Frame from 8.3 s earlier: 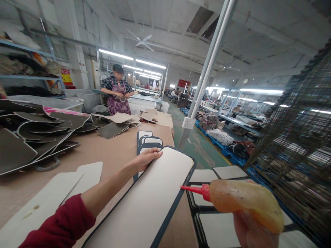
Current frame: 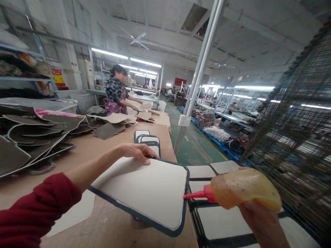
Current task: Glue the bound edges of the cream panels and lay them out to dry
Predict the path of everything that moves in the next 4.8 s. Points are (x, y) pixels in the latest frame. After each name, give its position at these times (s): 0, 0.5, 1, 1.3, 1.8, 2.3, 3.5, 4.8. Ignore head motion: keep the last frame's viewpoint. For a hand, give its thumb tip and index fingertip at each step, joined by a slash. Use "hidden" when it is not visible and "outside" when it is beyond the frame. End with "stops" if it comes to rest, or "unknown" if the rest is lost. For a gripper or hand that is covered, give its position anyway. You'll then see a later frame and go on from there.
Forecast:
cream panel with dark blue binding: (145, 190) (144, 190) (143, 187) (142, 183) (141, 182) (145, 187) (152, 189) (161, 177)
glue squeeze bottle with red nozzle: (240, 189) (244, 198) (246, 202) (246, 203) (243, 201) (239, 199) (224, 197) (217, 203)
left hand: (151, 167)/(159, 166) (151, 167)/(159, 165) (150, 166)/(158, 165) (147, 164)/(156, 163) (148, 163)/(155, 160) (150, 166)/(157, 163) (155, 164)/(159, 160) (165, 154)/(164, 150)
right hand: (239, 194)/(238, 171) (241, 201)/(239, 179) (243, 204)/(240, 181) (240, 203)/(243, 184) unknown

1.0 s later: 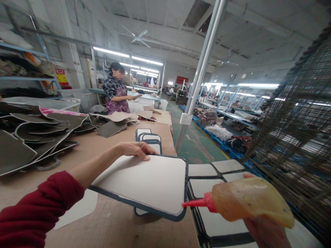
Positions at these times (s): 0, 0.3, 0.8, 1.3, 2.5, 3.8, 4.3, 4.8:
cream panel with dark blue binding: (144, 183) (143, 179) (143, 179) (146, 183) (153, 185) (161, 174) (164, 168) (163, 166)
glue squeeze bottle with red nozzle: (246, 200) (247, 201) (243, 198) (239, 196) (224, 194) (217, 200) (217, 194) (217, 187)
left hand: (151, 163)/(159, 162) (148, 161)/(157, 160) (149, 160)/(156, 158) (151, 163)/(158, 160) (156, 162)/(160, 158) (166, 152)/(165, 148) (168, 145)/(166, 145) (164, 146)/(162, 141)

